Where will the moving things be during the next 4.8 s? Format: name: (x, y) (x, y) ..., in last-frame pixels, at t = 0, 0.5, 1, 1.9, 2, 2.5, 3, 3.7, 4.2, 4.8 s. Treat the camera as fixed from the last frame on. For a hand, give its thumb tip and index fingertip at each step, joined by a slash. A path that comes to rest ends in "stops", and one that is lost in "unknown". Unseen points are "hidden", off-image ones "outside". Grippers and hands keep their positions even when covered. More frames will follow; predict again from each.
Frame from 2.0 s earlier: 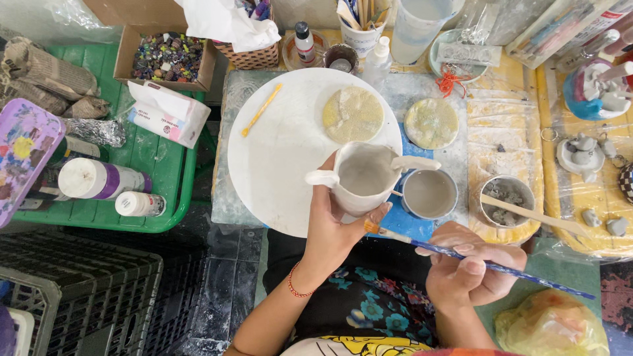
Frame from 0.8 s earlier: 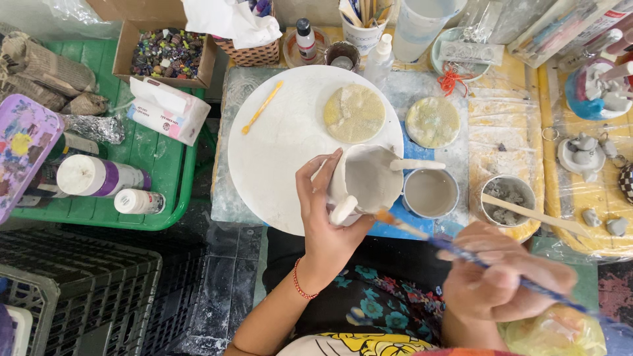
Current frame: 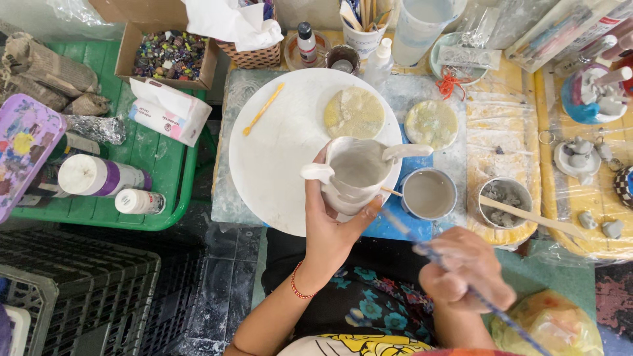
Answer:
white clay cup with ears: (356, 175) (353, 176) (351, 185) (350, 195) (351, 195) (349, 195) (344, 178) (368, 181) stops
blue-handled paintbrush: (463, 284) (485, 284) (495, 268) (453, 275) (455, 288) (457, 275) (522, 269) (526, 267) (504, 262) (479, 263)
left hand: (378, 204)/(332, 148) (374, 207)/(331, 148) (375, 210)/(325, 151) (371, 204)/(324, 175) (369, 205)/(324, 177) (371, 206)/(323, 172) (368, 206)/(323, 152) (387, 207)/(349, 155) (389, 211)/(354, 161) (386, 208)/(349, 160)
right hand: (448, 281)/(465, 261) (488, 287)/(491, 267) (487, 265)/(492, 250) (459, 282)/(467, 267) (466, 298)/(469, 277) (460, 277)/(468, 266) (534, 256)/(527, 254) (526, 260)/(516, 241) (486, 246)/(487, 235) (457, 237)/(463, 232)

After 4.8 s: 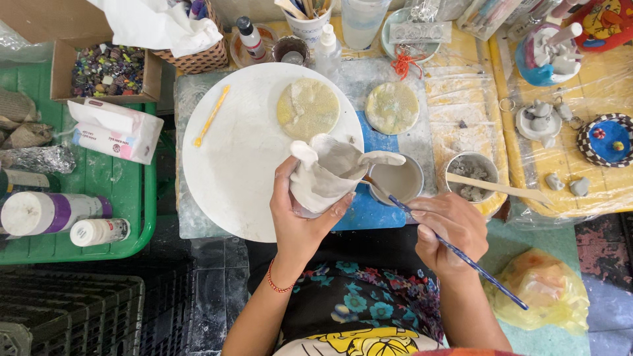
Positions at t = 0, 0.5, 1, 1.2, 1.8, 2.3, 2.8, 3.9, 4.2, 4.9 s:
blue-handled paintbrush: (443, 242) (453, 245) (468, 222) (484, 235) (465, 229) (466, 229) (479, 239) (493, 248) (495, 244) (455, 203)
right hand: (419, 220)/(426, 213) (430, 224)/(439, 214) (444, 206)/(440, 200) (456, 216)/(449, 205) (438, 212)/(440, 203) (433, 207)/(438, 200) (445, 217)/(450, 204) (475, 236)/(473, 216) (482, 228)/(482, 211) (440, 195)/(438, 196)

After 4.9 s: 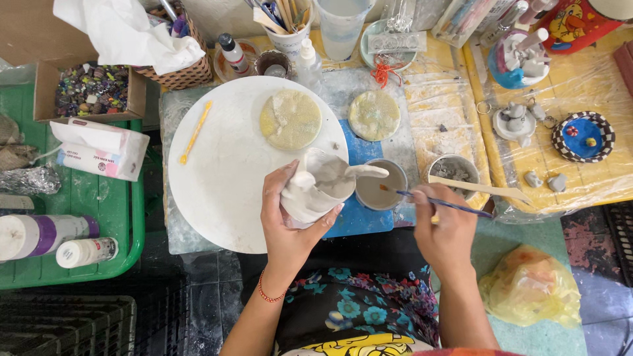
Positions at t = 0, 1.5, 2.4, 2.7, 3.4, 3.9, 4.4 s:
white clay cup with ears: (318, 187) (312, 185) (321, 193) (322, 198) (320, 207) stops
blue-handled paintbrush: (437, 202) (480, 236) (433, 220) (429, 233) (413, 257) (431, 233) (465, 167)
left hand: (339, 209)/(298, 164) (334, 208)/(291, 167) (340, 218)/(309, 181) (339, 214)/(311, 195) (336, 215)/(317, 223) (341, 218)/(316, 221) (333, 216)/(322, 223)
right hand: (423, 194)/(421, 196) (478, 237)/(470, 215) (399, 203)/(407, 197) (391, 211)/(405, 204) (384, 239)/(390, 226) (390, 217)/(397, 208) (428, 168)/(413, 163)

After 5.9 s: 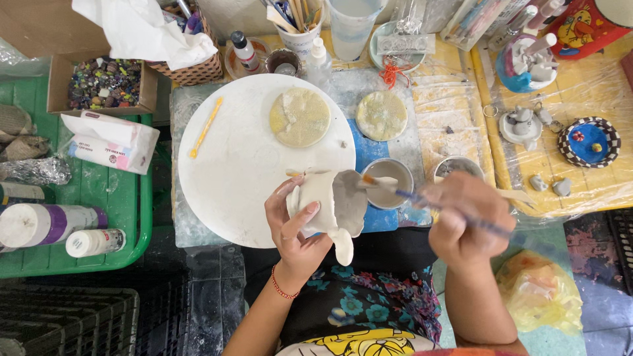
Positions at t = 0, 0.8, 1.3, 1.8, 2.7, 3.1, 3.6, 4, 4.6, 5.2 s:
blue-handled paintbrush: (461, 218) (404, 263) (433, 267) (447, 235) (414, 258) (407, 262) (481, 230) (444, 202) (423, 248) (412, 257)
left hand: (346, 219)/(316, 206) (341, 214)/(325, 212) (345, 213)/(325, 211) (346, 214)/(326, 213) (346, 214)/(327, 213) (343, 213)/(329, 212) (347, 215)/(329, 207) stops
right hand: (438, 211)/(434, 198) (373, 249)/(388, 232) (412, 248)/(420, 234) (437, 227)/(435, 218) (395, 246)/(406, 230) (379, 245)/(391, 230) (462, 215)/(454, 207) (424, 192)/(424, 193) (412, 233)/(412, 228) (389, 237)/(396, 229)

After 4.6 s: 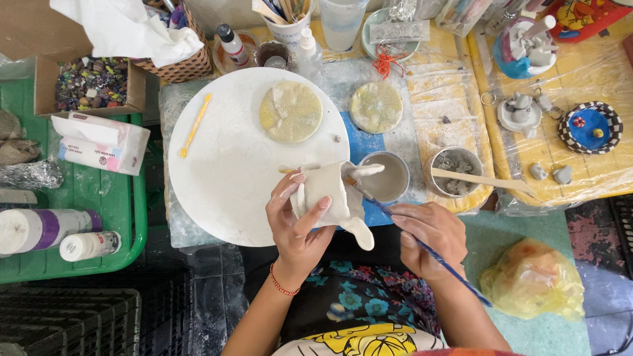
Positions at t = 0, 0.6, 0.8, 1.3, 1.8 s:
blue-handled paintbrush: (417, 241) (406, 251) (401, 247) (405, 248) (414, 255)
left hand: (344, 207)/(329, 201) (341, 206)/(324, 201) (339, 206)/(324, 201) (340, 207)/(321, 203) (344, 209)/(320, 210)
right hand: (406, 226)/(406, 221) (383, 231)/(389, 223) (381, 230)/(387, 222) (381, 228)/(388, 221) (385, 233)/(391, 225)

